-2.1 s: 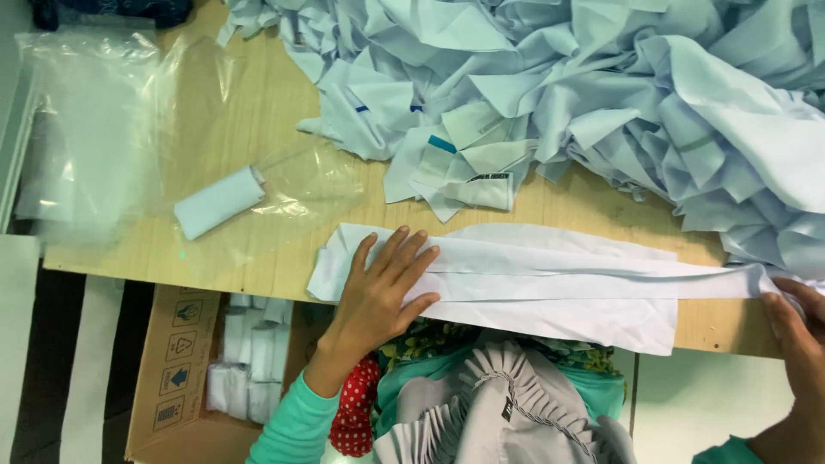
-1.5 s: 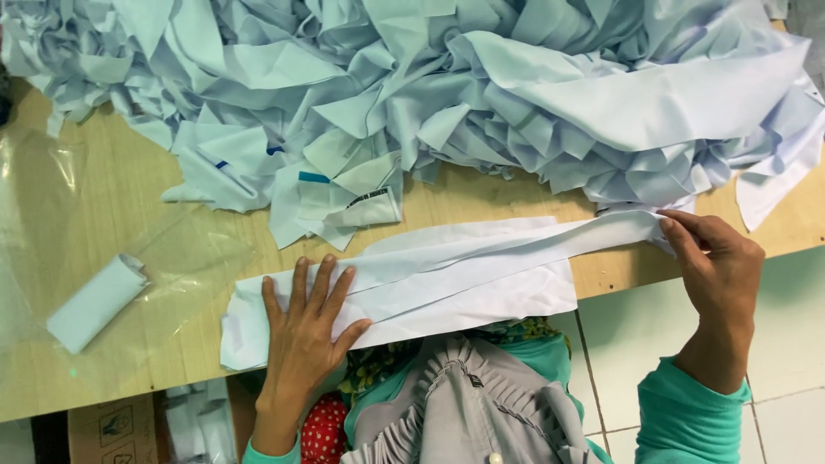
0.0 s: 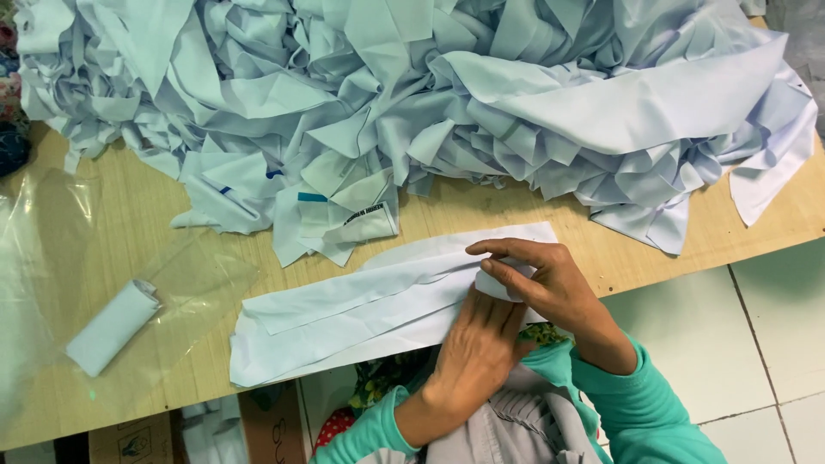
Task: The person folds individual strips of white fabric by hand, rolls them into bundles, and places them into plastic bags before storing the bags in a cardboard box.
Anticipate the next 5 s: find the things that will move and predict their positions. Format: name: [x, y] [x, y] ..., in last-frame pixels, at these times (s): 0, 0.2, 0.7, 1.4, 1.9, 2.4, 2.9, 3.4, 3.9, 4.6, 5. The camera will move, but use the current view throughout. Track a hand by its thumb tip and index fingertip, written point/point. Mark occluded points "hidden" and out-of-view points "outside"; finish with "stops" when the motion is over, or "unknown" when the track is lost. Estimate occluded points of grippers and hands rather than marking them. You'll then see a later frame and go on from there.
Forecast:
left hand: [535, 343]/[522, 292] [505, 369]/[509, 355] [387, 255]/[382, 240] [411, 275]/[404, 265] [398, 248]/[389, 246] [399, 258]/[387, 244] [397, 260]/[392, 259] [387, 254]/[398, 242] [399, 275]/[408, 270] [397, 278]/[411, 273] [403, 282]/[410, 280]
right hand: [485, 266]/[471, 252] [469, 285]/[453, 261] [556, 239]/[556, 217] [526, 249]/[526, 240] [515, 231]/[518, 209] [506, 233]/[508, 216] [508, 232]/[506, 230] [504, 235]/[497, 226] [516, 240]/[505, 243] [530, 250]/[517, 245] [521, 245]/[517, 238]

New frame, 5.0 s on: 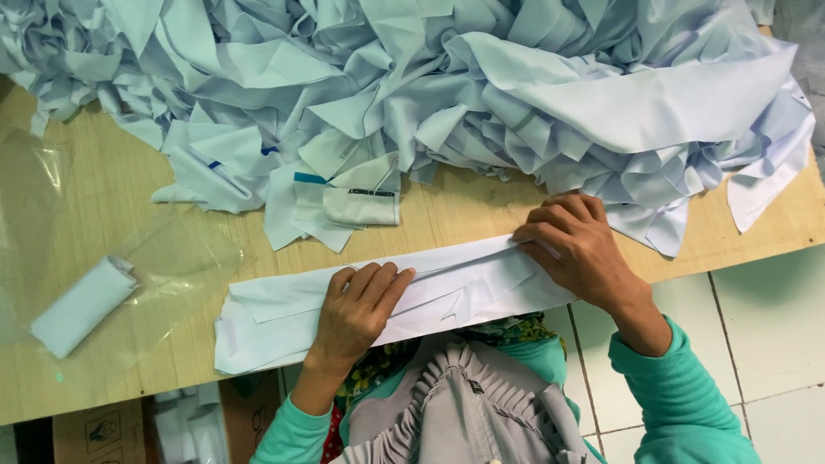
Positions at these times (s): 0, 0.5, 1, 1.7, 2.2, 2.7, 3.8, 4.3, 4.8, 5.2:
layered white fabric strips: [397, 299] [403, 300] [394, 300] [396, 301] [398, 303] [395, 305] [385, 310] [380, 311] stops
left hand: [400, 275]/[408, 273] [383, 270]/[388, 284] [399, 278]/[412, 270] [449, 284]/[417, 275] [439, 268]/[443, 251] [455, 278]/[503, 255] [444, 275]/[479, 249] [444, 281]/[482, 260] stops
right hand: [520, 241]/[517, 235] [535, 241]/[529, 245] [543, 248]/[530, 254] [535, 238]/[534, 229] [530, 247]/[547, 239] [526, 247]/[542, 242] [489, 261]/[496, 202] [563, 246]/[555, 225] [547, 273]/[547, 266] [502, 291]/[497, 244]

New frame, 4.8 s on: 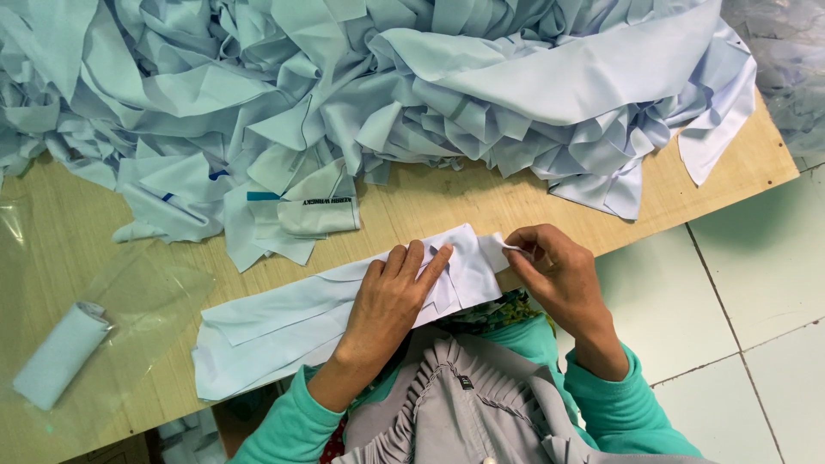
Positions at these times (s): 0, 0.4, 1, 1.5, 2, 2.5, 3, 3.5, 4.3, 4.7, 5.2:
layered white fabric strips: [351, 313] [345, 316] [344, 315] [346, 315] [343, 317] [333, 320] [330, 322] [325, 323] [325, 321] [324, 318] [316, 310]
left hand: [413, 273]/[444, 250] [412, 272]/[446, 247] [411, 269]/[461, 251] [416, 272]/[450, 252] [414, 270]/[445, 250] [417, 269]/[434, 254] [411, 272]/[425, 258] [402, 273]/[421, 235] [406, 269]/[408, 262] [425, 279]/[412, 260] [415, 279]/[405, 260]
right hand: [510, 251]/[508, 245] [468, 276]/[453, 231] [493, 267]/[469, 217] [481, 257]/[490, 235] [467, 263]/[486, 262] [453, 275]/[460, 267] [436, 290]/[431, 277] [437, 282]/[421, 266] [428, 249]/[419, 235] [414, 246]/[412, 235] [435, 230]/[396, 253]

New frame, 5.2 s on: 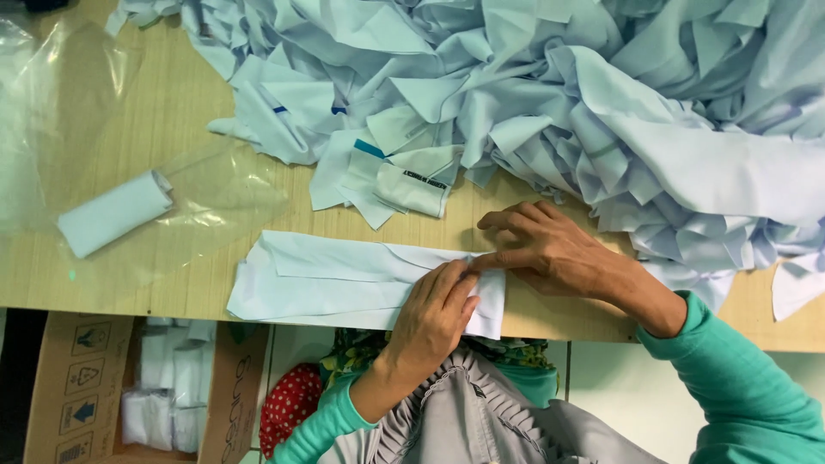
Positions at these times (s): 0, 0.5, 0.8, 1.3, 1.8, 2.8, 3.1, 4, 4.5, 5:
layered white fabric strips: [370, 284] [363, 285] [355, 285] [349, 284] [352, 283] [341, 283] [338, 286] [324, 283] [321, 284] [328, 285]
left hand: [478, 296]/[473, 274] [464, 292]/[468, 277] [456, 303]/[457, 284] [436, 304]/[439, 288] [418, 292]/[420, 263] [405, 293]/[417, 272] [402, 296]/[415, 275] [393, 308]/[400, 278] [385, 308]/[391, 290] [342, 315]/[351, 301]
right hand: [510, 257]/[469, 264] [488, 268]/[467, 267] [465, 263]/[443, 259] [457, 257]/[438, 246] [445, 260]/[432, 244] [466, 252]/[421, 259] [450, 257]/[418, 258] [398, 257]/[396, 248] [392, 252]/[392, 248] [395, 255]/[397, 253]

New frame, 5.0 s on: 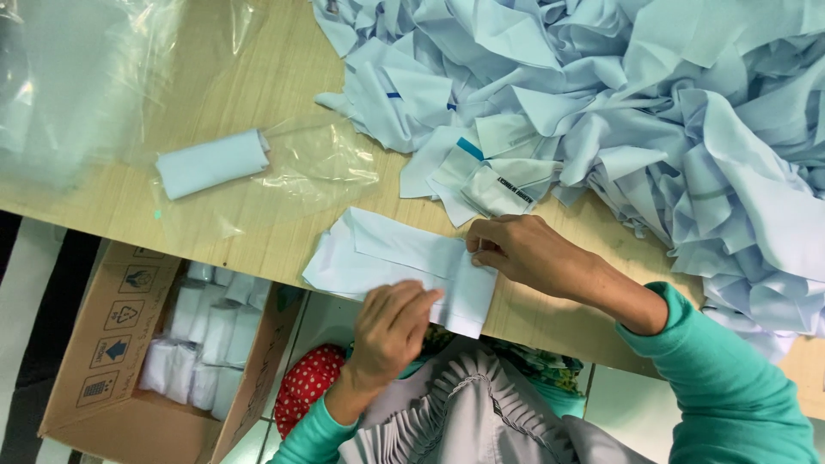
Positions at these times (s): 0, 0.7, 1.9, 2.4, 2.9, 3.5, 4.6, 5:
layered white fabric strips: [405, 271] [406, 272] [403, 277] [401, 280] [413, 279] [417, 280] [423, 281] [424, 284]
left hand: [426, 302]/[438, 291] [389, 260]/[389, 267] [407, 264]/[397, 263] [344, 264]/[296, 253] [349, 256]/[345, 249] [344, 271]/[375, 270] [377, 274]/[377, 272] [383, 275]/[381, 267]
right hand: [478, 254]/[478, 252] [479, 254]/[478, 252] [487, 258]/[455, 254] [489, 262]/[438, 267] stops

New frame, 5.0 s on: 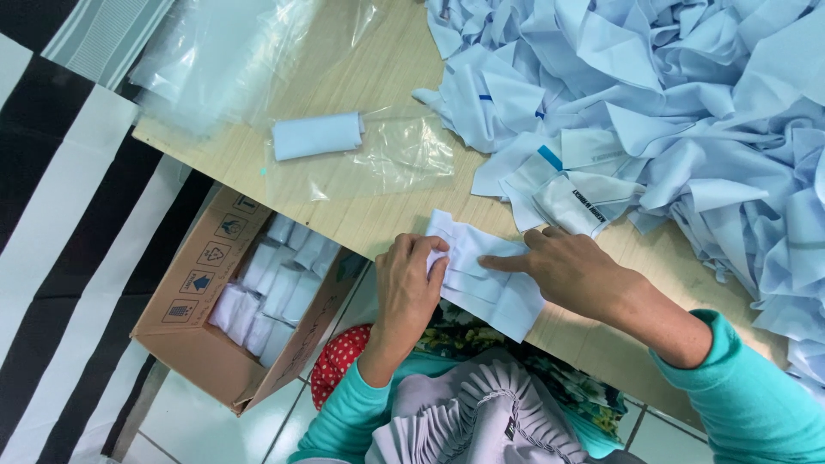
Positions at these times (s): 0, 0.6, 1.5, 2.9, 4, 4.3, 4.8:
layered white fabric strips: [481, 275] [497, 282] [493, 279] [507, 281] stops
left hand: [444, 258]/[445, 250] [456, 261]/[477, 233] [468, 265]/[460, 227] [477, 266]/[503, 239] [502, 284]/[503, 242] [501, 274]/[479, 241] [500, 267]/[499, 239]
right hand: [548, 268]/[498, 263] [545, 266]/[496, 260] [546, 273]/[533, 271] [547, 260]/[521, 268] [535, 263]/[519, 262] [533, 263]/[515, 259] [536, 288]/[523, 271]

